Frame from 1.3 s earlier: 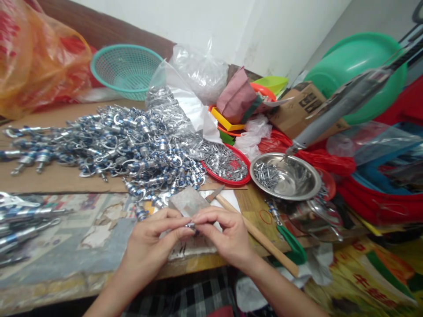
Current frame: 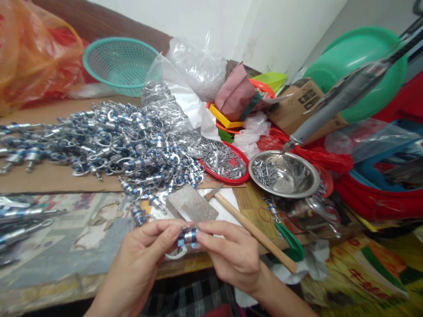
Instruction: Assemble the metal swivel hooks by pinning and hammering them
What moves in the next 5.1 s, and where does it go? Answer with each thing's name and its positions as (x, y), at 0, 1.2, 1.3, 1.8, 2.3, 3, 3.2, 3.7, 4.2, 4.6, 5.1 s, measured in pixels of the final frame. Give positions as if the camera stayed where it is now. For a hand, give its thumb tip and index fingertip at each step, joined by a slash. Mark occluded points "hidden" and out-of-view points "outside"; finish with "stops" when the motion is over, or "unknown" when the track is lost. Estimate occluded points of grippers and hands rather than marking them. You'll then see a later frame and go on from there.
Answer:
hammer with wooden handle: (245, 223) (245, 223) (245, 223) (245, 223) (245, 223) (243, 224) (242, 218) (241, 241) (236, 215) stops
silver swivel hook with blue bands: (188, 238) (190, 232) (189, 231) (189, 230) (189, 229) (188, 229) (186, 230) (187, 229) (189, 231) (192, 233) (188, 224)
left hand: (182, 224)/(187, 225) (191, 224)/(179, 200) (190, 224)/(179, 200) (190, 225)/(176, 201) (188, 225)/(177, 200) (188, 227)/(176, 202) (190, 226)/(176, 201) (189, 226)/(176, 201) (185, 227)/(188, 226) (185, 225)/(194, 227) (189, 227)/(193, 209)
right hand: (208, 240)/(194, 240) (218, 170)/(215, 167) (217, 172)/(213, 168) (207, 197)/(202, 199) (200, 217)/(190, 223) (233, 210)/(226, 194) (236, 217)/(234, 211) (239, 248)/(221, 222) (222, 202)/(216, 197) (223, 164)/(219, 165) (207, 228)/(186, 236)

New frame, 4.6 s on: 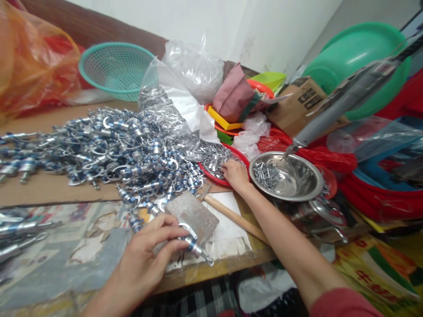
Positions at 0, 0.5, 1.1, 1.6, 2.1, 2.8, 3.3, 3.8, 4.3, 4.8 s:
silver swivel hook with blue bands: (192, 244) (187, 235) (190, 247) (189, 247) (182, 241) (185, 249) (188, 247) (188, 244) (185, 239) (184, 236)
left hand: (184, 236)/(193, 237) (188, 237)/(192, 218) (184, 240)/(188, 245) (194, 256)/(192, 231) (184, 243)/(172, 207) (183, 244)/(173, 209) (188, 243)/(177, 213) (192, 243)/(179, 222) (188, 240)/(171, 218) (186, 240)/(172, 218)
right hand: (222, 167)/(219, 168) (207, 239)/(184, 248) (200, 259)/(193, 245) (199, 257)/(191, 250) (229, 175)/(220, 175) (229, 175)/(222, 172) (225, 175)/(222, 171) (224, 173)/(219, 173) (224, 170)/(222, 171) (191, 229)/(190, 235)

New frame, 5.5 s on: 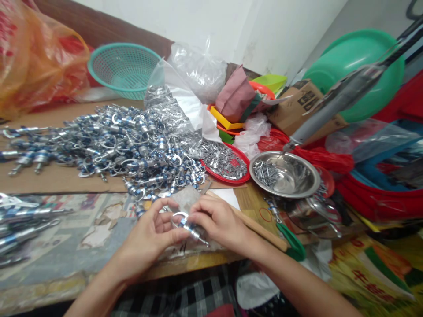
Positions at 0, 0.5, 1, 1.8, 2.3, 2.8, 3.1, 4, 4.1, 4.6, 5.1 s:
hammer with wooden handle: (241, 217) (241, 217) (254, 222) (249, 221) (238, 212) stops
silver swivel hook with blue bands: (139, 210) (139, 210) (139, 210) (139, 210) (139, 210) (135, 211) (165, 219) (185, 227) (186, 229) (188, 234) (187, 227)
right hand: (188, 216)/(188, 222) (201, 203)/(199, 200) (240, 219)/(235, 202) (237, 216)/(232, 204) (222, 177)/(220, 172) (218, 167)/(217, 167) (227, 168)/(225, 170) (193, 226)/(190, 233) (195, 231)/(189, 232) (204, 244)/(188, 242) (202, 214)/(198, 214)

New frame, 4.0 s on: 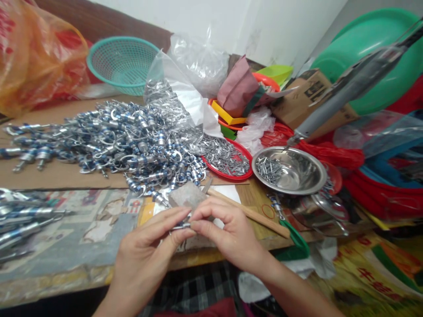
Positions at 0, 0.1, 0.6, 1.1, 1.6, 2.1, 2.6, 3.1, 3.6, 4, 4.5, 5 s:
hammer with wooden handle: (242, 210) (242, 210) (242, 210) (242, 210) (242, 210) (242, 210) (242, 211) (241, 238) (246, 214) (240, 208) stops
left hand: (188, 227)/(192, 215) (188, 227)/(191, 220) (181, 223)/(183, 224) (188, 223)/(175, 199) (189, 217)/(177, 197) (189, 217)/(175, 195) (189, 217)/(175, 196) (190, 217)/(175, 195) (189, 218)/(183, 212) (181, 219)/(184, 221) (184, 226)/(187, 219) (184, 228)/(191, 224)
right hand: (193, 222)/(189, 229) (194, 227)/(188, 229) (204, 241)/(187, 238) (202, 210)/(198, 210) (228, 167)/(223, 164) (186, 217)/(182, 218) (225, 204)/(224, 195) (238, 232)/(221, 207) (230, 208)/(225, 194) (227, 169)/(222, 169) (217, 175)/(213, 179) (194, 222)/(193, 215)

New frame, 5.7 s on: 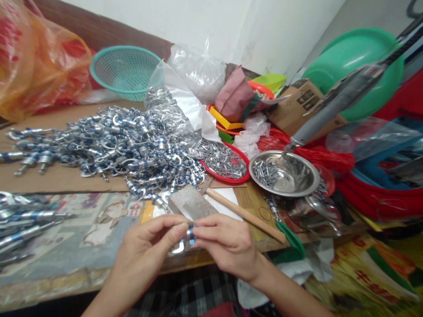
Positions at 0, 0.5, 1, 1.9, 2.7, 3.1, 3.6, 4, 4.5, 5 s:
hammer with wooden handle: (239, 211) (239, 211) (239, 211) (239, 211) (244, 232) (240, 214) (235, 209) stops
silver swivel hook with blue bands: (188, 235) (188, 232) (188, 228) (188, 227) (188, 228) (189, 229) (190, 226) (188, 226) (188, 228) (192, 232)
left hand: (189, 229)/(191, 224) (187, 223)/(177, 200) (187, 219)/(175, 196) (187, 220)/(177, 196) (188, 220)/(173, 195) (186, 224)/(186, 220) (186, 225)/(191, 225) (185, 227)/(187, 212) (189, 230)/(195, 224) (189, 230)/(191, 234)
right hand: (198, 239)/(188, 235) (229, 167)/(222, 163) (225, 169)/(221, 172) (209, 225)/(190, 221) (237, 235)/(216, 215) (221, 207)/(216, 194) (224, 169)/(225, 167) (215, 178)/(211, 178) (194, 226)/(197, 219) (208, 246)/(190, 244)

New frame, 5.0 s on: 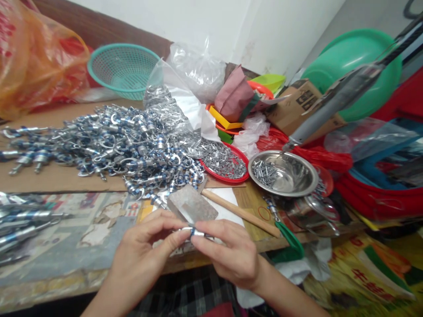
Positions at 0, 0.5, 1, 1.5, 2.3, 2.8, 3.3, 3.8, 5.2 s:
hammer with wooden handle: (235, 209) (235, 209) (235, 209) (235, 209) (235, 210) (244, 234) (247, 218) (239, 210) (239, 210)
silver swivel hook with blue bands: hidden hidden hidden hidden (133, 190) (133, 190) (133, 190) (133, 190) (187, 216)
left hand: (189, 230)/(191, 235) (190, 232)/(180, 205) (190, 226)/(179, 202) stops
right hand: (208, 247)/(189, 245) (203, 213)/(197, 210) (231, 172)/(224, 167) (199, 221)/(186, 222) (223, 205)/(219, 196) (238, 235)/(217, 212) (231, 209)/(229, 197) (225, 172)/(223, 166) (187, 206)/(194, 193)

